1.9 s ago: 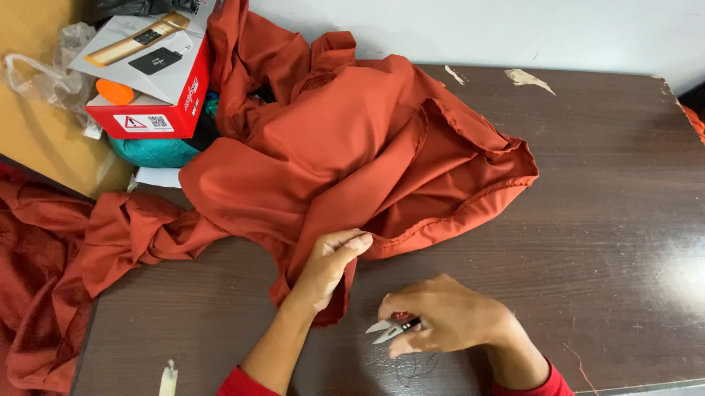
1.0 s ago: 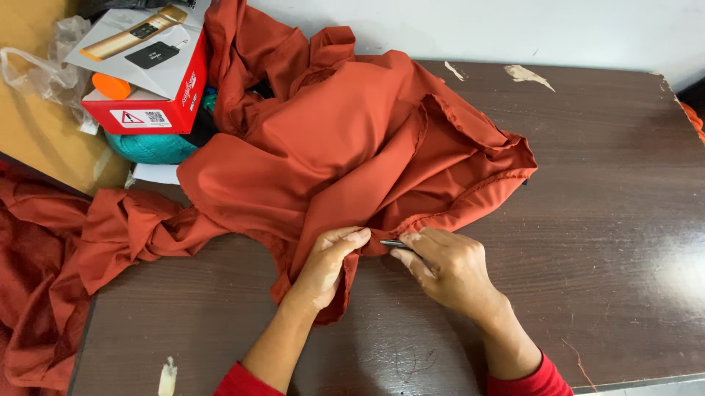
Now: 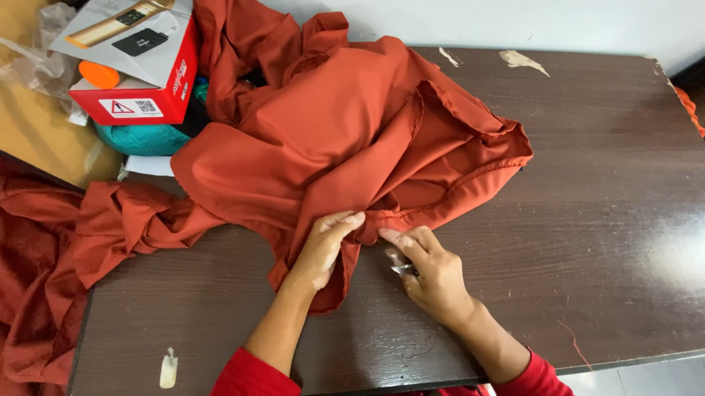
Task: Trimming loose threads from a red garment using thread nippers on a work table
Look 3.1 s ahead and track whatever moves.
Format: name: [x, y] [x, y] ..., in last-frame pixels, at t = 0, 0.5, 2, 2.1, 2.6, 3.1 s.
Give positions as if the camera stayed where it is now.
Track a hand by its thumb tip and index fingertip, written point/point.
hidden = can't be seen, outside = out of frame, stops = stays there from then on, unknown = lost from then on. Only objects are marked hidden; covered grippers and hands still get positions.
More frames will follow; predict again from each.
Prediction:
rust-red garment: [334, 139] [334, 137] [325, 177] [325, 177] [322, 162] [370, 173]
thread nippers: [401, 265] [418, 324] [536, 203] [535, 200] [460, 226] [474, 216]
left hand: [362, 219]/[369, 219] [360, 217]/[353, 231] [425, 307]/[424, 294] [413, 288]/[416, 273] [308, 255]/[316, 222] [352, 225]/[353, 220]
right hand: [394, 257]/[385, 230] [416, 311]/[407, 284] [512, 194]/[505, 196] [510, 193]/[503, 194] [445, 229]/[448, 233] [452, 219]/[447, 221]

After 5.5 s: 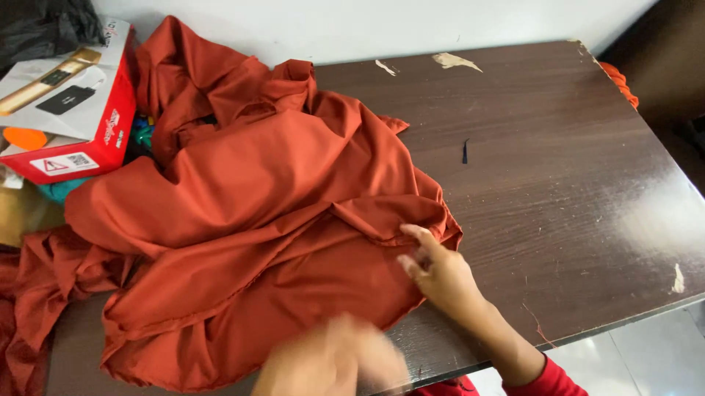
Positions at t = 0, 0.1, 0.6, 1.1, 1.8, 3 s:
rust-red garment: [270, 215] [265, 219] [264, 218] [261, 217] [257, 207] [241, 201]
thread nippers: [422, 260] [406, 254] [457, 229] [448, 187] [383, 219] [366, 227]
left hand: [370, 343]/[389, 333] [356, 287]/[373, 275] [379, 218]/[382, 224] [336, 214]/[326, 224] [324, 212]/[330, 209] [341, 213]/[345, 218]
right hand: [404, 260]/[406, 227] [403, 253]/[406, 235] [441, 224]/[440, 220] [431, 183]/[425, 182] [371, 212]/[370, 214] [362, 234]/[367, 222]

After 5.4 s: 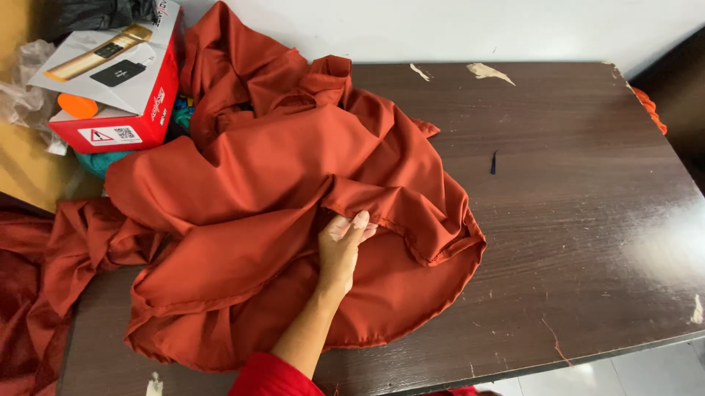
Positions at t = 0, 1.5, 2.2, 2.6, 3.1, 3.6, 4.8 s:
thread nippers: hidden [402, 235] [407, 238] [445, 214] [455, 218] [435, 205] [402, 238]
left hand: [365, 215]/[366, 213] [371, 212]/[378, 230] [371, 214]/[374, 234] [370, 218]/[373, 240] [395, 236]/[391, 239] [371, 227]/[378, 225] [362, 224]/[373, 233]

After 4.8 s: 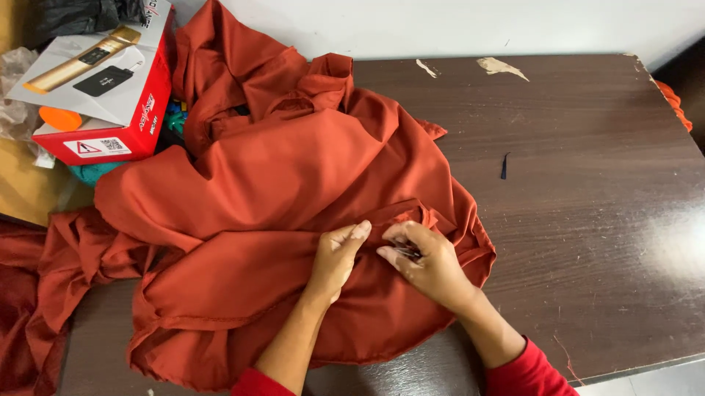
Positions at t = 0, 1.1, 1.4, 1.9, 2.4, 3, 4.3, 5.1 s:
rust-red garment: [293, 207] [291, 207] [295, 208] [297, 211] [296, 210] [296, 210] [290, 227] [284, 225]
thread nippers: [407, 249] [438, 225] [428, 233] [414, 240] [403, 242] [417, 241] [470, 228] [444, 248]
left hand: [365, 230]/[376, 240] [380, 238]/[414, 266] [365, 233]/[371, 248] [362, 231]/[366, 240] [358, 230]/[365, 241] [364, 232]/[369, 238] [241, 279]/[257, 277] [327, 298]/[327, 276]
right hand: [383, 250]/[379, 236] [404, 234]/[403, 230] [400, 235]/[403, 247] [402, 247]/[401, 237] [394, 248]/[399, 238] [395, 251]/[403, 234] [452, 229]/[450, 229] [426, 260]/[425, 248]

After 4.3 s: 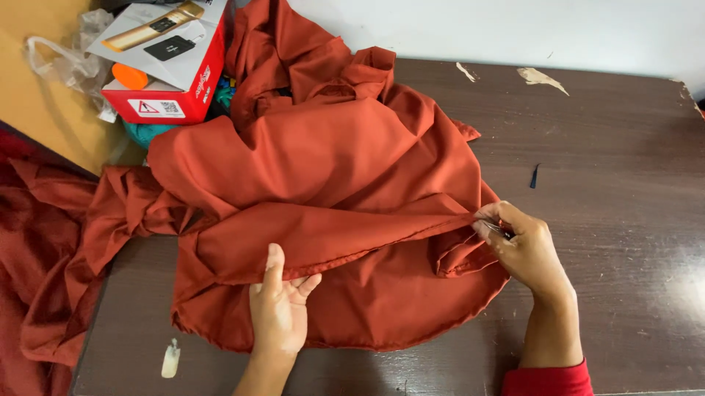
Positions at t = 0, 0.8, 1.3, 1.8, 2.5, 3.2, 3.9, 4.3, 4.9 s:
rust-red garment: [325, 204] [320, 201] [333, 200] [331, 194] [451, 95] [439, 119] [438, 136] [454, 126] [433, 148]
thread nippers: [498, 229] [469, 246] [571, 286] [513, 225] outside [442, 212] [515, 147] [521, 119] [489, 198]
left hand: [272, 247]/[285, 249] [352, 276]/[354, 255] [320, 152]/[319, 136] [335, 133]/[325, 110] [254, 124]/[254, 100] [313, 161]/[297, 145] [376, 84]/[384, 67] [391, 74]/[390, 69] [398, 251]/[406, 230]
right hand: [479, 228]/[478, 227] [449, 255]/[449, 244] [547, 292]/[539, 301] [491, 231]/[491, 222] outside [453, 224]/[448, 204] [493, 147]/[487, 145] [497, 125]/[493, 123] [462, 198]/[456, 212]

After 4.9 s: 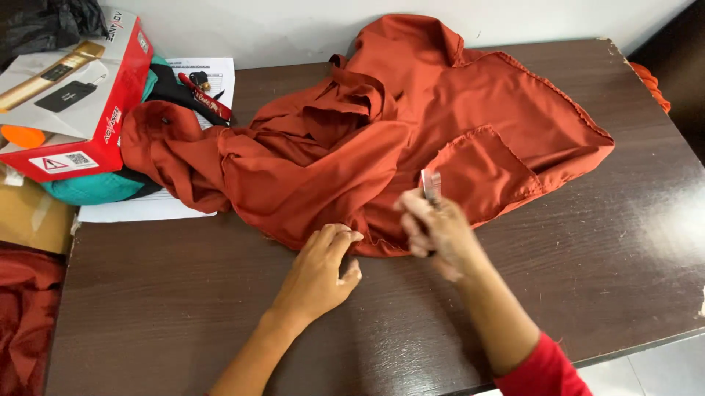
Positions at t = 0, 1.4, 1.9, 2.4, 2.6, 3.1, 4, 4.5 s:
rust-red garment: [374, 148] [378, 146] [381, 143] [381, 144] [380, 142] [394, 141] stops
thread nippers: [431, 191] [375, 242] [388, 234] [391, 225] [391, 224] [437, 203] [428, 204] [429, 204]
left hand: [353, 261]/[358, 238] [349, 241]/[349, 243] [324, 259]/[332, 254] [345, 259]/[341, 263] [402, 372]/[374, 355] [309, 237]/[311, 234] unknown
right hand: [404, 197]/[402, 212] [377, 248]/[379, 240] [371, 245]/[374, 232] [377, 235]/[378, 238] [377, 235]/[384, 241] [421, 212]/[422, 212] stops

